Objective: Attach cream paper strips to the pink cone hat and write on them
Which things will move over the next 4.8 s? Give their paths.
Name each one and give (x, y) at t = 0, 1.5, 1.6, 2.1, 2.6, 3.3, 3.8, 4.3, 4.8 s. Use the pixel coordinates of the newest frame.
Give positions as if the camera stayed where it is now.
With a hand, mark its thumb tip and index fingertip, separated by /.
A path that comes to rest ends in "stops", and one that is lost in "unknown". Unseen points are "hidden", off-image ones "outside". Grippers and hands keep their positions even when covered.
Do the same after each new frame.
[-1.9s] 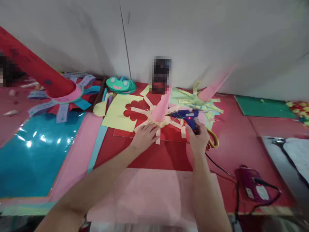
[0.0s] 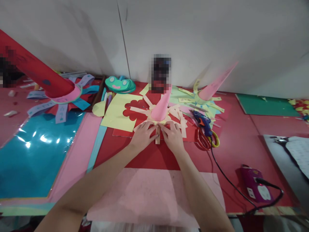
right hand: (164, 129)/(158, 123) (167, 131)/(158, 122) (166, 131)/(157, 122) (167, 131)/(159, 123) (167, 131)/(157, 123) (163, 134)/(158, 124) (162, 135)/(157, 124) (161, 135)/(158, 124) (164, 128)/(162, 120)

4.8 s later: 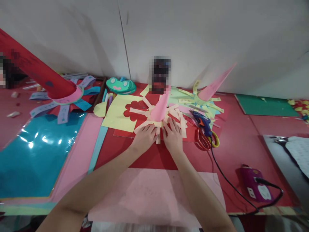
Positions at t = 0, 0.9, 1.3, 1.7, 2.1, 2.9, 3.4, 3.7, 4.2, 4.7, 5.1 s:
right hand: (164, 129)/(162, 120) (177, 124)/(174, 118) (176, 123)/(173, 121) (173, 123)/(171, 119) (166, 125)/(163, 120) (168, 125)/(164, 118) (167, 127)/(163, 119) (176, 124)/(176, 120) (179, 122)/(177, 124) (173, 124)/(172, 125) (169, 127)/(166, 125)

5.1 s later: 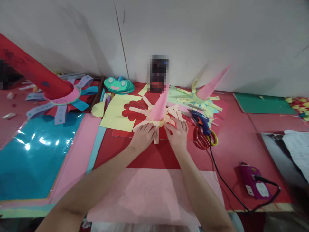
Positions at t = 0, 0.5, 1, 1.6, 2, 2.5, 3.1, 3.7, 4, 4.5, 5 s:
pink cone hat with cream strips: (159, 108) (159, 109) (162, 107) (161, 102) (157, 103) (153, 102) (144, 92) (152, 99) (156, 104) stops
left hand: (155, 131)/(154, 130) (153, 128)/(153, 122) (168, 104)/(163, 98) (166, 102)/(170, 83) (161, 102)/(163, 88) (155, 97)/(154, 89) (137, 79)/(132, 71) (155, 92)/(155, 79) (158, 102)/(158, 87) (149, 122)/(151, 115) (154, 133)/(155, 129)
right hand: (167, 127)/(164, 125) (175, 123)/(174, 120) (177, 122)/(175, 119) (179, 121)/(176, 119) (170, 123)/(167, 118) (170, 123)/(167, 120) (173, 122)/(171, 118) (175, 121)/(175, 120) (176, 125)/(174, 121) (207, 123)/(208, 123) (207, 123)/(208, 124)

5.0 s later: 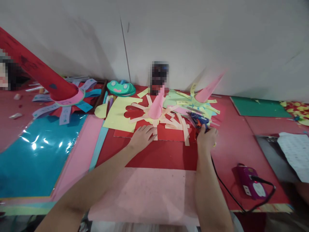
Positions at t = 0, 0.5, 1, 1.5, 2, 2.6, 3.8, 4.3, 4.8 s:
blue hot glue gun: (199, 121) (182, 118) (175, 120) stops
left hand: (155, 134)/(155, 130) (154, 135)/(157, 127) (155, 135)/(158, 128) (155, 135)/(157, 128) (156, 134)/(158, 128) (156, 135)/(159, 130) (154, 124)/(154, 121) stops
right hand: (205, 125)/(206, 126) (181, 124)/(186, 121) (170, 126)/(180, 124) stops

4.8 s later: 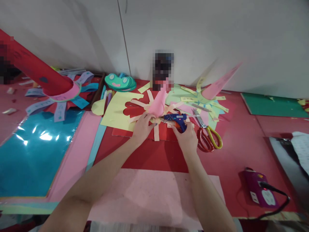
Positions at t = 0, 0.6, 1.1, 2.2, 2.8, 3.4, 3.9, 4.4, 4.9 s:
blue hot glue gun: (178, 119) (179, 119) (177, 119) (177, 118) (175, 118) (175, 118) (176, 117) (182, 118) (191, 115)
right hand: (173, 125)/(183, 122) (175, 126)/(185, 122) (172, 125)/(183, 122) (176, 127)/(183, 121) (177, 127)/(182, 121) (178, 127)/(181, 120) (174, 126)/(181, 120) (177, 126)/(186, 123) (184, 123)/(194, 120)

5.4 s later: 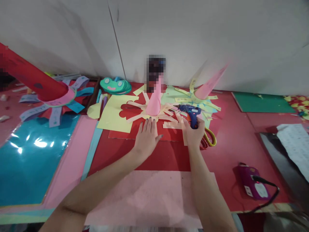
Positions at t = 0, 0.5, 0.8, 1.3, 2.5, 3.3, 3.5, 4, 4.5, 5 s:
blue hot glue gun: (192, 112) (193, 112) (198, 110) (194, 111) (193, 111) (193, 112) (194, 112) (196, 110) (197, 110) (199, 111)
pink cone hat with cream strips: (154, 102) (154, 102) (154, 102) (154, 102) (154, 102) (154, 102) (154, 102) (157, 94) (151, 61) (142, 81)
left hand: (160, 133)/(156, 121) (164, 139)/(157, 124) (164, 138)/(159, 124) (165, 137)/(158, 122) (163, 134)/(158, 120) (163, 133)/(158, 121) (161, 126)/(158, 114) (162, 95)/(155, 85) (160, 66)/(142, 39) (148, 78)/(140, 68)
right hand: (184, 118)/(193, 117) (187, 118)/(194, 117) (194, 118)/(201, 116) (197, 118)/(196, 117) (195, 118)/(195, 117) (196, 118)/(196, 117) (196, 118)/(195, 117) (199, 117)/(197, 117) (200, 117)/(197, 117) (202, 118)/(199, 118)

